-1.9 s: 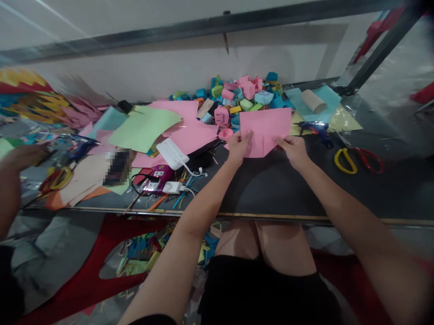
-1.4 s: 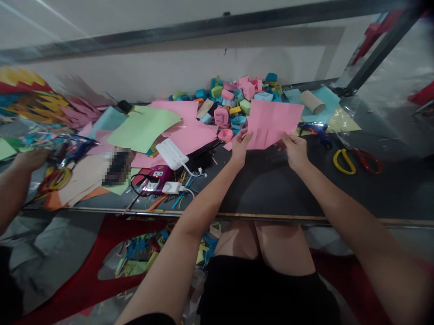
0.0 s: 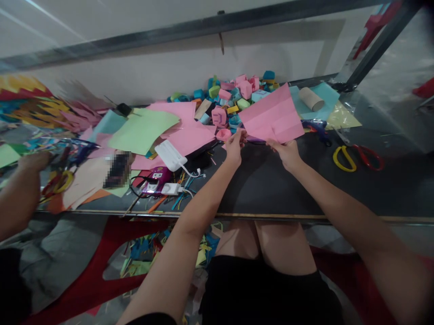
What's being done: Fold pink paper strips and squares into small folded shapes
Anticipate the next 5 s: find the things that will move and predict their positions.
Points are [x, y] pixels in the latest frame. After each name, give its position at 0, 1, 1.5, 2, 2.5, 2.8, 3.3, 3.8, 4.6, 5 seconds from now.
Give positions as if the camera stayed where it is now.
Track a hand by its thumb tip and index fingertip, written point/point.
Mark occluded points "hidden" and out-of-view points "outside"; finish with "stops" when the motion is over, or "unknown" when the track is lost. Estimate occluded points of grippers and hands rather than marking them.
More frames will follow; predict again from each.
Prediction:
creased pink paper sheet: [273, 117] [268, 120] [269, 120] [263, 126] [262, 124] [260, 126] [259, 132] [263, 136] [263, 136] [264, 140]
left hand: [239, 123]/[246, 132] [265, 140]/[260, 146] [257, 133]/[255, 142] [247, 127]/[245, 136] [244, 128]/[243, 138] [243, 125]/[241, 138] [240, 126]/[240, 138] [249, 141]/[247, 136] [258, 151]/[260, 150] [255, 149]/[259, 145]
right hand: [265, 138]/[269, 142] [262, 141]/[263, 143] [260, 142]/[262, 144] [268, 144]/[270, 128] [275, 147]/[265, 132] [276, 150]/[261, 136] [273, 149]/[260, 145] [271, 154]/[264, 154] [277, 149]/[269, 152] [278, 150]/[270, 153]

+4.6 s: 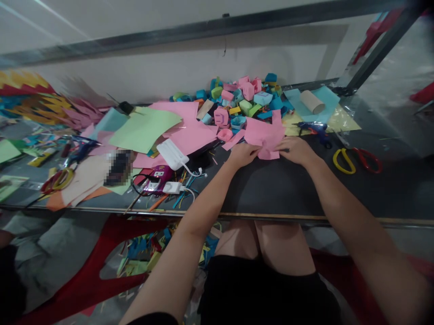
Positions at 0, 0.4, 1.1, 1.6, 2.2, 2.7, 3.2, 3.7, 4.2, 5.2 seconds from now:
left hand: [259, 151]/[261, 151] [256, 150]/[260, 146] [264, 157]/[268, 154] [265, 159]/[268, 150] [265, 157]/[263, 151] [264, 157]/[266, 153] [264, 157]/[267, 156] [264, 159]/[267, 154] [265, 159]/[266, 157] [266, 157]/[266, 158]
right hand: [278, 151]/[270, 153] [279, 151]/[271, 154] [274, 152]/[270, 150] [273, 154]/[269, 145] [271, 150]/[271, 145] [272, 150]/[270, 144] [273, 150]/[271, 147] [271, 150]/[271, 150] stops

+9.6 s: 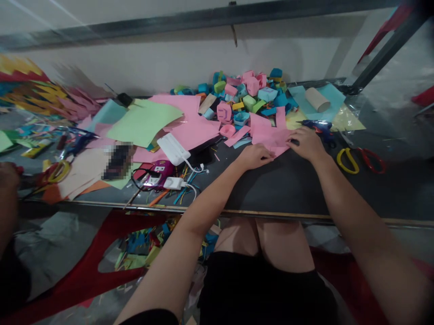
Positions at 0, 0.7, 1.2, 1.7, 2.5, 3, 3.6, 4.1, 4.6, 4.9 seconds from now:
left hand: [272, 159]/[273, 159] [272, 159]/[272, 159] [271, 158]/[271, 159] [263, 150]/[265, 153] [265, 152]/[265, 155] [265, 153]/[268, 155] [267, 152]/[269, 152] [272, 160]/[269, 151] [272, 168]/[268, 152] [272, 162]/[268, 150]
right hand: [283, 141]/[282, 143] [281, 148]/[273, 146] [273, 149]/[269, 147] [273, 150]/[269, 147] [273, 150]/[270, 146] [272, 150]/[268, 146] [273, 149]/[268, 146] [273, 151]/[261, 141] stops

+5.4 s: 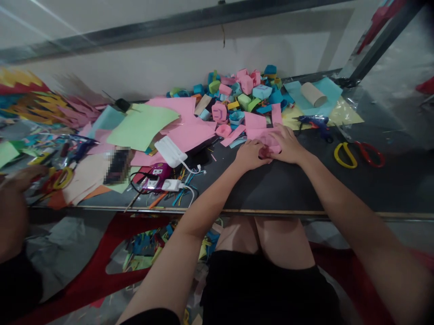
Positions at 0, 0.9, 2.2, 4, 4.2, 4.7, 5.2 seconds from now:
left hand: [270, 161]/[266, 149] [270, 160]/[267, 149] [269, 158]/[270, 151] [259, 150]/[267, 149] [257, 148]/[258, 141] [254, 145]/[249, 133] [250, 145]/[257, 137]
right hand: [266, 154]/[265, 134] [275, 152]/[283, 117] [280, 140]/[287, 111] [286, 144]/[273, 141] [286, 145]/[273, 140] [284, 143]/[270, 141] [285, 143]/[269, 141]

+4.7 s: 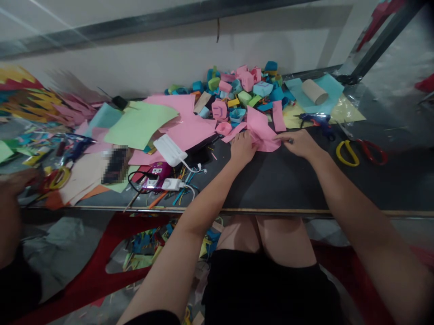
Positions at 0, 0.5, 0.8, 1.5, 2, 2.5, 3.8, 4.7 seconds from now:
left hand: [254, 143]/[250, 131] [250, 143]/[257, 135] [250, 143]/[257, 138] [249, 143]/[258, 139] [249, 142]/[258, 136] [252, 141]/[259, 140] [265, 153]/[267, 146] [264, 150]/[265, 148]
right hand: [284, 141]/[270, 139] [285, 141]/[269, 139] [282, 140]/[269, 139] [277, 149]/[267, 144] [273, 149]/[273, 151] [273, 151]/[273, 151] [276, 150]/[275, 149] [281, 142]/[275, 145]

